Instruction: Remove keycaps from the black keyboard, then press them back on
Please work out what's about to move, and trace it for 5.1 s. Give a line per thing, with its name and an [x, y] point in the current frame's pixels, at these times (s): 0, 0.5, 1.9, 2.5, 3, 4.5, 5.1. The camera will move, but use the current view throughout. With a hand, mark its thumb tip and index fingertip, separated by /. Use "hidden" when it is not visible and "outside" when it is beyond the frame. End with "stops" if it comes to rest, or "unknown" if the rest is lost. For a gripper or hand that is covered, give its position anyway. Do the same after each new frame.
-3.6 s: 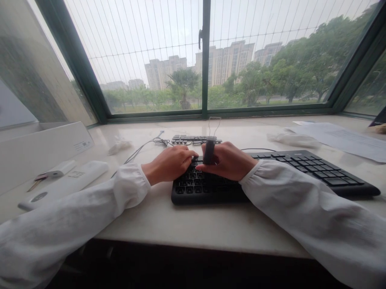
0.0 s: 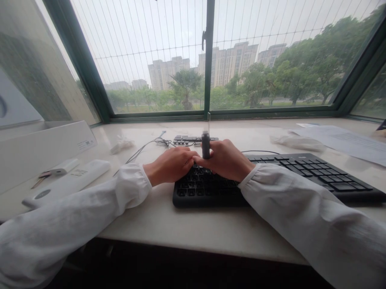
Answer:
black cleaning brush with wire keycap puller: [206, 147] [202, 148] [211, 141] [221, 142] [213, 148] [221, 147] [210, 156]
right hand: [196, 159]/[204, 161] [197, 158]/[203, 162] [195, 158]/[204, 162] [203, 159]/[210, 159] [202, 169]/[206, 164] [209, 162]/[212, 158] [201, 173]/[206, 168]

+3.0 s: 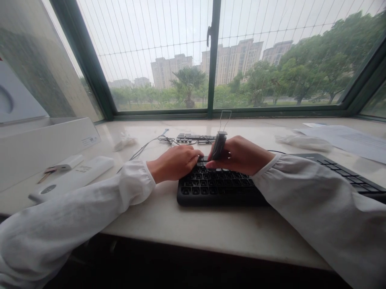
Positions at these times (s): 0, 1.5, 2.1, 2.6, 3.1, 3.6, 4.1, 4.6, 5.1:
black cleaning brush with wire keycap puller: [218, 147] [227, 146] [215, 154] [218, 152] [218, 158] [219, 160] [221, 151] [219, 157] [223, 152]
right hand: [207, 167]/[211, 162] [214, 161]/[217, 156] [206, 172]/[211, 166] [206, 169]/[211, 164] [207, 172]/[211, 166] [208, 167]/[213, 164] [208, 167]/[211, 163] [208, 170]/[211, 165] [210, 160]/[215, 157]

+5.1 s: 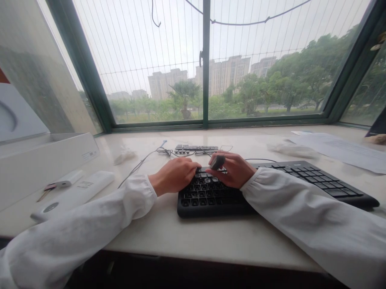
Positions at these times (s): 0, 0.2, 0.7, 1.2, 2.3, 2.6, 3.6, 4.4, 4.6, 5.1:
black cleaning brush with wire keycap puller: [218, 163] [220, 164] [218, 165] [217, 163] [225, 142] [221, 145] [218, 146] [211, 158] [204, 158] [206, 157]
left hand: [196, 169]/[201, 169] [196, 169]/[202, 169] [196, 169]/[202, 169] [196, 169]/[201, 170] [210, 180]/[212, 173] [209, 179]/[209, 175] [210, 176]/[207, 167] [196, 166]/[196, 172] [191, 169]/[196, 175] [192, 168]/[196, 173]
right hand: [207, 171]/[211, 169] [207, 177]/[211, 174] [206, 180]/[209, 175] [206, 176]/[210, 171] [213, 149]/[223, 156] [211, 152]/[220, 158] [209, 154]/[217, 158] [200, 167]/[210, 171] [198, 166]/[206, 170] [197, 165]/[210, 169]

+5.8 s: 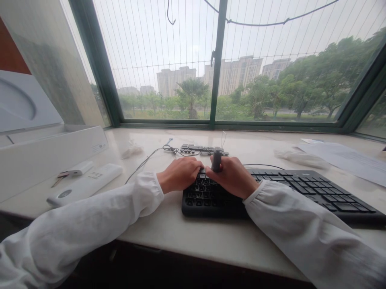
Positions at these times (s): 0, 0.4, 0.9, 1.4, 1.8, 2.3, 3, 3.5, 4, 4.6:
left hand: [199, 168]/[197, 174] [200, 167]/[199, 173] [198, 167]/[200, 172] [199, 167]/[200, 173] [203, 155]/[207, 150] [219, 167]/[216, 146] [219, 169]/[218, 149] [217, 170]/[217, 149] [220, 170]/[210, 145] [198, 151]/[199, 144]
right hand: [208, 168]/[220, 173] [209, 173]/[217, 175] [210, 167]/[220, 172] [210, 168]/[221, 174] [209, 169]/[216, 175] [208, 170]/[203, 169] [206, 172]/[205, 172] [204, 175]/[202, 172] [216, 143]/[202, 153] [217, 145]/[212, 154]

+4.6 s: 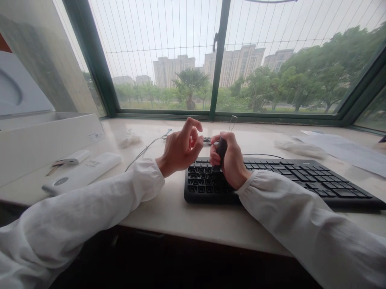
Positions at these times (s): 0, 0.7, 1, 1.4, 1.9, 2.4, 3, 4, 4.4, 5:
left hand: [200, 138]/[201, 131] [197, 142]/[202, 135] [197, 143]/[202, 136] [196, 143]/[202, 136] [196, 142]/[202, 135] [197, 143]/[202, 137] [197, 144]/[202, 138] [198, 143]/[201, 137] [197, 144]/[201, 138] [200, 145]/[214, 133]
right hand: [221, 133]/[215, 142] [222, 127]/[216, 145] [218, 131]/[215, 146] [218, 134]/[216, 144] [217, 133]/[215, 143] [225, 124]/[214, 147] [219, 133]/[215, 145] [227, 123]/[208, 137] [221, 121]/[208, 142] [233, 117]/[210, 139]

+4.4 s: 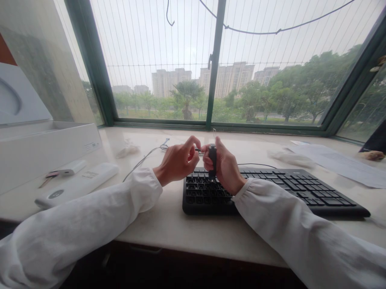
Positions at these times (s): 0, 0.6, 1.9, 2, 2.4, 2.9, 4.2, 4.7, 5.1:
black cleaning brush with wire keycap puller: [212, 160] [213, 160] [213, 161] [214, 161] [215, 162] [215, 162] [216, 161] [222, 159] [222, 159]
left hand: [195, 154]/[199, 149] [198, 156]/[211, 144] [205, 155]/[211, 150] [204, 155]/[212, 149] [206, 156]/[213, 148] [208, 156]/[213, 150] [199, 159]/[208, 142] stops
right hand: [217, 134]/[205, 153] [227, 131]/[207, 150] [225, 131]/[210, 153] [227, 130]/[211, 154] [225, 131]/[211, 154] [221, 132]/[210, 153] [215, 140]/[211, 147] [221, 137]/[219, 142] [221, 138]/[219, 142]

